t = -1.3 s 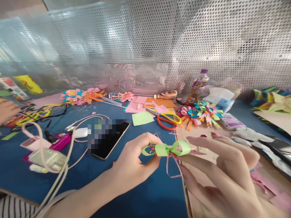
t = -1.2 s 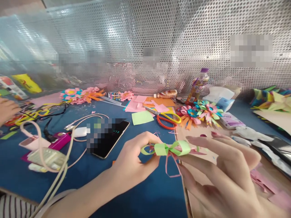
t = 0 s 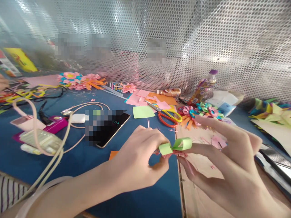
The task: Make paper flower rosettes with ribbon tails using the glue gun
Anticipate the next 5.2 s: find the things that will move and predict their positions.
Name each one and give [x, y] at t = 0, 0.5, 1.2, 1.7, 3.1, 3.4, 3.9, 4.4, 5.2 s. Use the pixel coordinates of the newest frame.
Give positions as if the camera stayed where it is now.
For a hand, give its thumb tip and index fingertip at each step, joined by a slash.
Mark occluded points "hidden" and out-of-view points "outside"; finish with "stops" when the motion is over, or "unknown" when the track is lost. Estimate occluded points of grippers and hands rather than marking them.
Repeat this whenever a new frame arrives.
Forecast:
pink and green paper rosette with ribbon tails: [174, 148] [175, 152] [180, 147] [184, 144] [183, 143] [169, 146] [168, 157] [169, 162] [169, 165]
left hand: [163, 152]/[170, 151] [163, 154]/[171, 154] [161, 158]/[186, 152] [164, 161]/[187, 148] [165, 158]/[185, 145] [165, 145]/[163, 121] [168, 153]/[167, 137] [170, 161]/[171, 140] [171, 163]/[169, 142]
right hand: [187, 155]/[186, 152] [190, 155]/[189, 154] [190, 160]/[188, 156] [189, 158]/[187, 154] [186, 158]/[184, 151] [185, 150]/[193, 124] [177, 144]/[172, 135] [176, 151]/[172, 148] [176, 147]/[170, 146]

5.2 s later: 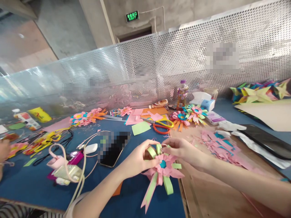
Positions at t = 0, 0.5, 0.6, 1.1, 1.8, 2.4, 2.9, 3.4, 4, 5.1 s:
pink and green paper rosette with ribbon tails: [163, 164] [163, 165] [163, 163] [155, 155] [157, 166] stops
left hand: [161, 161]/[160, 147] [161, 161]/[159, 148] [159, 157]/[157, 144] [154, 150]/[151, 143] [151, 147]/[153, 148] [152, 151]/[152, 143] [150, 150]/[150, 146] [152, 151]/[147, 135] [152, 154]/[151, 143] [151, 151]/[151, 144]
right hand: [161, 148]/[161, 150] [162, 148]/[162, 149] [163, 144]/[162, 145] [174, 135]/[170, 134] [170, 134]/[170, 135] [152, 148]/[156, 150] [152, 146]/[154, 150] [168, 134]/[163, 134] [167, 134]/[163, 134] [165, 137]/[161, 136]

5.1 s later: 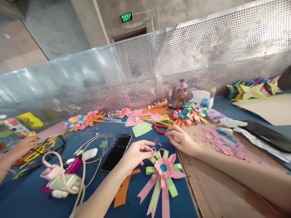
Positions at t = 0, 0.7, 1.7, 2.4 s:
right hand: [169, 137]/[165, 137] [169, 138]/[165, 137] [169, 139]/[165, 138] [164, 147]/[162, 140]

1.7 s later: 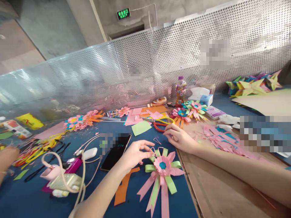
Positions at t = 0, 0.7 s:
right hand: [168, 137]/[164, 136] [163, 145]/[161, 138]

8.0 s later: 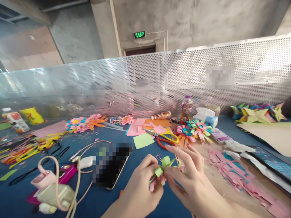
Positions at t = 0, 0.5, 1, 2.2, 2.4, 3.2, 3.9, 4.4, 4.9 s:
left hand: [156, 180]/[162, 184] [159, 180]/[164, 184] [161, 177]/[165, 184] [156, 178]/[163, 182] [157, 178]/[163, 181] [159, 177]/[166, 179] [159, 178]/[165, 181] stops

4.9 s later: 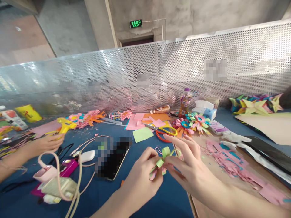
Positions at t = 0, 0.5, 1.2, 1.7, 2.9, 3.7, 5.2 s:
pink and green paper rosette with ribbon tails: [162, 160] [163, 160] [172, 171] stops
yellow glue gun: [65, 125] [65, 125] [65, 125] [65, 125] [90, 135] [116, 106] [161, 121]
small pink paper loop: hidden hidden [147, 155] [141, 152] stops
left hand: [159, 169]/[164, 172] [163, 168]/[166, 172] [147, 149]/[151, 152] [140, 144]/[139, 144] [90, 131]/[87, 124] [113, 110]/[109, 112] [140, 151]/[140, 150]
right hand: [169, 163]/[166, 164] [172, 161]/[169, 163] [172, 161]/[172, 161] [171, 155]/[168, 149] [179, 139]/[174, 132] [180, 139]/[173, 134] [145, 123]/[142, 129]

